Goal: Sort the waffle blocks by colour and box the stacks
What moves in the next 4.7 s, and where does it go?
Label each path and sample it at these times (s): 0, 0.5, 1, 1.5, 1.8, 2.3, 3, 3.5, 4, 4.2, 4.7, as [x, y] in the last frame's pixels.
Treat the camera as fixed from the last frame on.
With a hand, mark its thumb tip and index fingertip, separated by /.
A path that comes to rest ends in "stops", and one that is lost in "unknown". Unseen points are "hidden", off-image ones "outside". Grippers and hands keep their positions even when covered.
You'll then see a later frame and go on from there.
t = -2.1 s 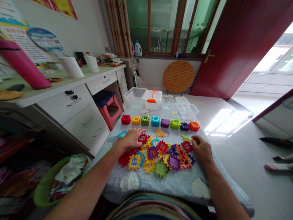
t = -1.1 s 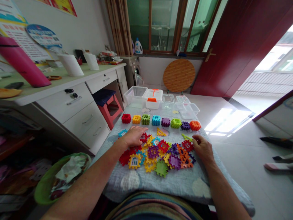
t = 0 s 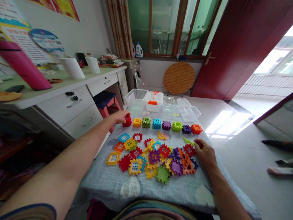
green waffle tile: [130, 144] [130, 144] [130, 144] [134, 144] [133, 142] [130, 142] [131, 142] [138, 134] [147, 119] stops
left hand: [124, 122]/[130, 117] [123, 124]/[131, 115] [126, 122]/[132, 112] [137, 150]/[139, 138] [136, 145]/[140, 138] [127, 136]/[129, 131] [132, 147]/[132, 138] [137, 139]/[141, 129] [142, 122]/[151, 114] stops

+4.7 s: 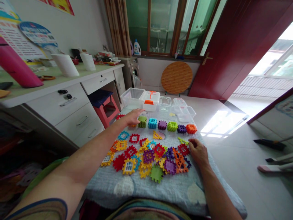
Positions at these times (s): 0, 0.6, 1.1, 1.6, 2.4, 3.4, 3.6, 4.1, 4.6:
light blue waffle tile: [123, 136] [123, 136] [123, 136] [123, 136] [127, 134] [141, 152] hidden hidden hidden
yellow window tile: [129, 166] [129, 166] [129, 166] [129, 166] [129, 166] [129, 166] [129, 165] [130, 161] [130, 157]
left hand: [138, 122]/[146, 112] [123, 141]/[122, 137] [123, 138]/[124, 135] [121, 170]/[122, 146] [128, 135]/[128, 131] [148, 155]/[147, 147] [140, 170]/[144, 148] [133, 168]/[140, 151] [132, 157]/[136, 150]

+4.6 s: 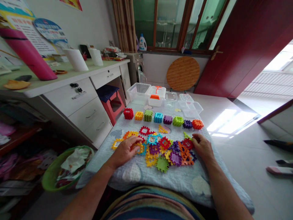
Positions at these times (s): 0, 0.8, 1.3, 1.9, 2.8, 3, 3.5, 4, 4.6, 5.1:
light blue waffle tile: [143, 150] [141, 149] [139, 147] [140, 147] [142, 149] [142, 148] [149, 140] [153, 140] [156, 136] [160, 113]
yellow window tile: [138, 147] hidden hidden hidden hidden hidden hidden hidden hidden [130, 144]
left hand: [139, 147]/[143, 141] [140, 157]/[145, 145] [140, 154]/[143, 143] [142, 152]/[145, 144] [138, 155]/[146, 144] [139, 155]/[147, 143] [147, 146]/[152, 137] [150, 145]/[156, 136] [153, 141]/[157, 133] [157, 117]/[160, 112]

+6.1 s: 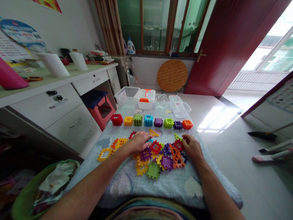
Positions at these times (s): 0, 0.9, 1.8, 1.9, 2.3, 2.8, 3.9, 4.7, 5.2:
light blue window tile: [149, 141] [138, 137] [140, 130] [143, 126] [150, 116] stops
yellow window tile: [119, 153] [119, 153] [119, 153] [119, 153] [119, 153] [119, 153] [119, 153] [121, 158] [120, 160]
red waffle tile: [179, 145] [179, 145] [179, 145] [179, 145] [179, 145] [179, 145] [179, 138] [174, 144] [174, 144]
left hand: [149, 144]/[154, 138] [137, 137]/[139, 133] [140, 137]/[143, 127] [143, 132]/[145, 122] [147, 122]/[150, 114] [151, 125]/[153, 117] [119, 144]/[122, 140] [123, 164]/[128, 148] [123, 147]/[127, 141]
right hand: [184, 140]/[181, 138] [183, 140]/[181, 137] [186, 140]/[181, 137] [185, 140]/[181, 137] [184, 139]/[181, 137] [183, 140]/[181, 138] [183, 138]/[182, 135] [172, 146]/[172, 140] [171, 147]/[171, 140]

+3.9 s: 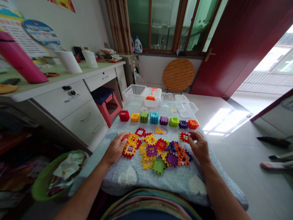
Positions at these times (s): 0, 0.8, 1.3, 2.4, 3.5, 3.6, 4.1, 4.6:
yellow window tile: [130, 149] [129, 151] [128, 153] [128, 153] [127, 155] [127, 155] hidden hidden
yellow waffle tile: [133, 139] [133, 139] [131, 139] [132, 137] [128, 152] [128, 153] [128, 118] [134, 113]
red waffle tile: [185, 137] [179, 143] stops
left hand: [126, 138]/[129, 135] [130, 157]/[135, 143] [130, 142]/[134, 136] [133, 142]/[137, 133] [127, 161]/[133, 149] [128, 160]/[132, 150] [128, 123]/[131, 116] [131, 117]/[135, 112]
right hand: [189, 137]/[188, 134] [177, 144]/[177, 138] [176, 145]/[176, 138] [176, 143]/[177, 138] [176, 143]/[177, 138] [176, 143]/[177, 138] stops

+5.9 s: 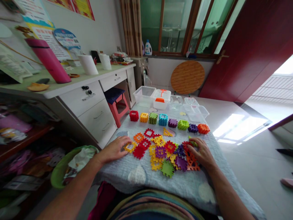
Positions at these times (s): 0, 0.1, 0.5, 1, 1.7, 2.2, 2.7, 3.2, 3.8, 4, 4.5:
yellow window tile: [130, 147] [131, 147] [128, 140] [137, 139] [134, 140] stops
red waffle tile: [188, 146] [188, 146] [187, 147] [188, 146] [188, 146] [188, 147] [188, 145] [172, 145] [176, 140] [181, 139] [177, 145]
red waffle tile: [170, 147] [170, 147] [170, 147] [170, 147] [170, 147] [170, 147] [170, 147] [170, 147] [175, 141] [180, 139] [176, 146]
left hand: [126, 152]/[133, 145] [128, 151]/[133, 144] [128, 138]/[131, 137] [139, 138]/[142, 134] [136, 129]/[137, 127] [136, 131]/[137, 130] stops
right hand: [188, 145]/[188, 141] [188, 145]/[188, 141] [188, 145]/[188, 141] [188, 145]/[188, 141] [194, 145]/[190, 141] [190, 150]/[188, 139] [187, 147]/[188, 139] [170, 150]/[170, 144] [177, 140]/[177, 140] [181, 139]/[182, 141] [175, 149]/[175, 140]

